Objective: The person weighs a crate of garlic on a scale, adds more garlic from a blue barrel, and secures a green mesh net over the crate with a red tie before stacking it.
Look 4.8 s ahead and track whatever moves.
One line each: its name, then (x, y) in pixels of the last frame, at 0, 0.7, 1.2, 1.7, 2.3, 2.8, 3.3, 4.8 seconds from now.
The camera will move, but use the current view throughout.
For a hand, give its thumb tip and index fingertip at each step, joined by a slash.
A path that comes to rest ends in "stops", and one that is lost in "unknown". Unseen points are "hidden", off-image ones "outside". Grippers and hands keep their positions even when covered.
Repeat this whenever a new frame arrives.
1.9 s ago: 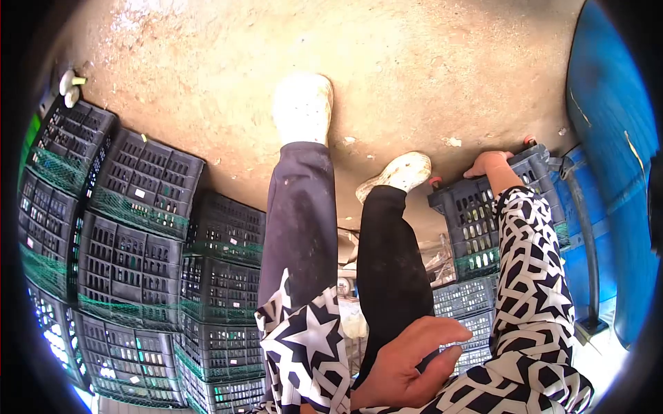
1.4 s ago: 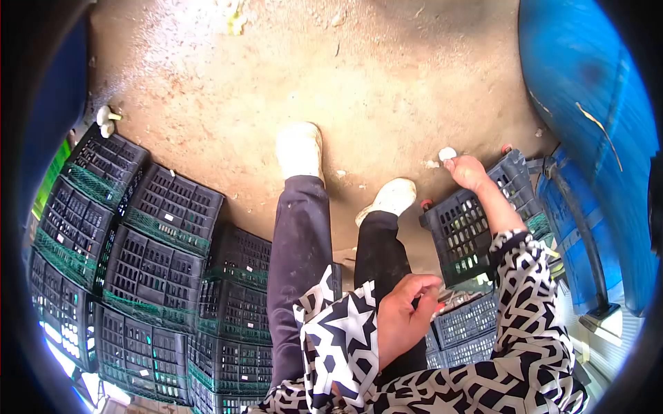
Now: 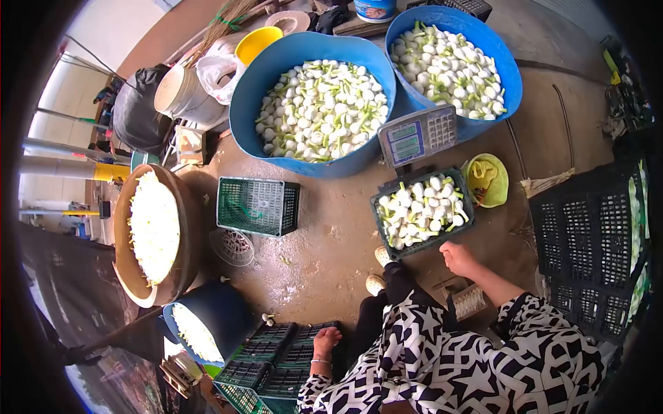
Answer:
bunch of garlic bulbs: hidden hidden hidden hidden hidden (476, 88) (474, 86) (442, 214)
left hand: (332, 328)/(334, 329) (316, 335)/(319, 335) (428, 231)/(426, 231) (501, 128)/(498, 129) (489, 81)/(477, 94) (468, 72)/(466, 89) (462, 76)/(464, 91) (429, 213)/(430, 214)
right hand: (443, 254)/(440, 253) (487, 304)/(488, 298) (529, 213)/(528, 210) (531, 110)/(528, 105) (469, 48)/(471, 40) (465, 68)/(462, 77) (467, 74)/(463, 79) (446, 197)/(440, 197)

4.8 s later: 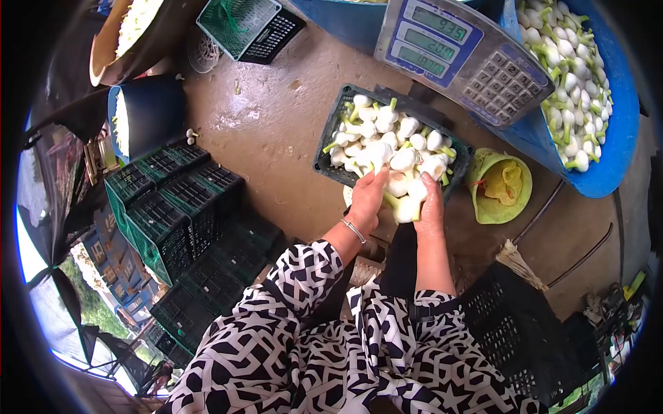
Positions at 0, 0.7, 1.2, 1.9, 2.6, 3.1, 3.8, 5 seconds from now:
bunch of garlic bulbs: (402, 186) (396, 166) hidden hidden hidden hidden hidden hidden
white garlic bulb: hidden (426, 202) (419, 207) (423, 218) (423, 181) (412, 183) hidden hidden
pair of garlic bulbs: hidden hidden hidden hidden hidden hidden (498, 216) (424, 149)
left hand: (387, 170)/(390, 170) (364, 186)/(356, 177) (346, 207)/(347, 202) (383, 202)/(382, 185) (376, 167)/(373, 146) (366, 173)/(376, 179) (382, 192)/(381, 181) (364, 176)/(372, 162)
right hand: (426, 175)/(421, 165) (420, 211)/(431, 197) (413, 216)/(422, 202) (423, 207)/(421, 206) (414, 187)/(430, 175) (401, 196)/(427, 178) (503, 214)/(510, 188) (424, 155)/(426, 136)

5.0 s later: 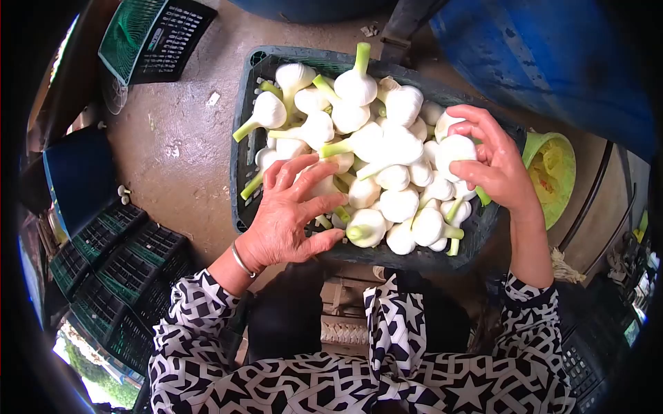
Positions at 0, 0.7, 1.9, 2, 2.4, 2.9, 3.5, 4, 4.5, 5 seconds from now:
pair of garlic bulbs: (454, 147) (403, 194) hidden hidden hidden hidden hidden hidden hidden hidden
left hand: (330, 234)/(342, 200) (280, 259)/(279, 247) (336, 371)/(343, 357) (337, 371)/(345, 358) (327, 373)/(330, 360) (369, 216)/(384, 188) (373, 265)/(388, 249) (339, 269)/(348, 249) (372, 109)/(361, 73) (358, 229)/(366, 191)
right hand: (460, 161)/(451, 118) (400, 210)/(417, 186) unknown

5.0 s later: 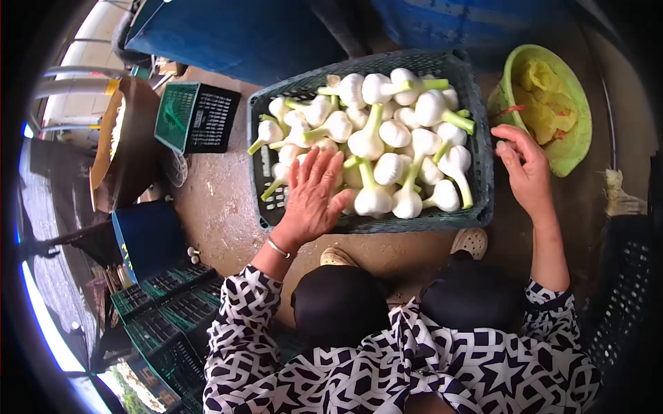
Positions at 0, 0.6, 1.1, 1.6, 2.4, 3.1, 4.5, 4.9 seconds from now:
green mesh net: (378, 226) (378, 226) (380, 223) (388, 223) (349, 234) (336, 209) (358, 128) (298, 167)
left hand: (346, 193)/(338, 155) (248, 213)/(237, 205) (259, 212)/(269, 207) (257, 207)/(264, 205) (240, 218)/(245, 223) (222, 198)/(224, 205) (235, 91)/(238, 94) (178, 160)/(179, 156)
right hand: (504, 147)/(501, 134) (491, 190)/(481, 185) (501, 192)/(497, 193) (506, 196)/(504, 203) (517, 138)/(523, 140) (550, 121)/(550, 119) (480, 21)/(476, 24) (591, 110)/(583, 97)

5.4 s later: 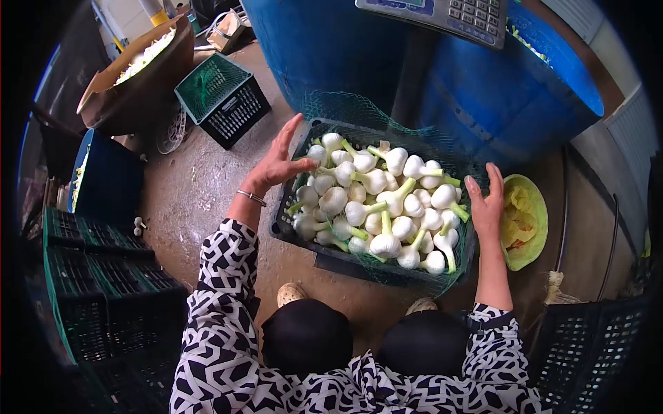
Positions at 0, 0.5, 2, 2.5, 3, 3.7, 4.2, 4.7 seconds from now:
green mesh net: (383, 176) (361, 155) (386, 177) (396, 196) (381, 188) (389, 184) (370, 200) (391, 191)
left hand: (313, 170)/(294, 118) (286, 171)/(289, 124) (304, 198)/(287, 146) (272, 170)/(277, 175) (265, 166)/(273, 169) (369, 195)/(371, 174) (353, 189)/(367, 196) (392, 183)/(399, 167)
right hand: (473, 182)/(493, 165) (387, 146)/(394, 147) (486, 206)/(486, 198) (516, 176)/(506, 182) (508, 167)/(517, 142) (337, 199)/(331, 187) (392, 195)/(393, 189) (419, 182)/(414, 168)

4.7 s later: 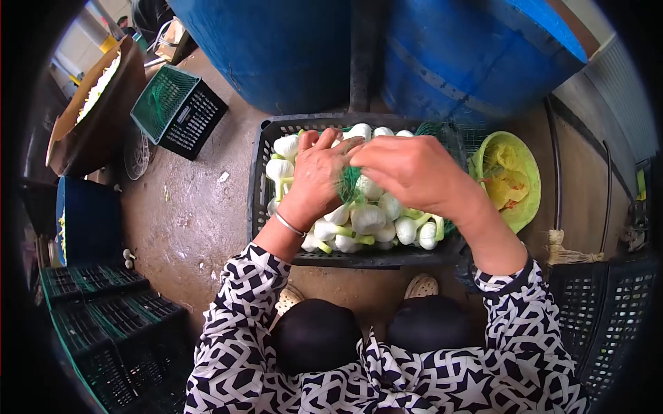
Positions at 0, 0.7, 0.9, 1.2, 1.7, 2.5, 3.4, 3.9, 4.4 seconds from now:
green mesh net: (354, 182) (375, 173) (374, 172) (387, 183) (393, 166) (384, 161) (380, 180) (392, 172) (404, 163)
left hand: (355, 170)/(362, 150) (366, 161)/(371, 145) (381, 168)/(388, 157) (381, 174)/(394, 170) (383, 157)/(392, 166) (366, 129)/(390, 139) (405, 217)/(386, 155) (424, 180)/(432, 158) (428, 165)/(418, 179)
right hand: (382, 169)/(374, 152) (468, 115)/(455, 119) (388, 121)/(378, 126) (378, 116)/(365, 111) (445, 192)/(448, 128) (378, 159)/(377, 142) (379, 169)/(382, 162) (383, 205)/(384, 191) (518, 173)/(514, 173)

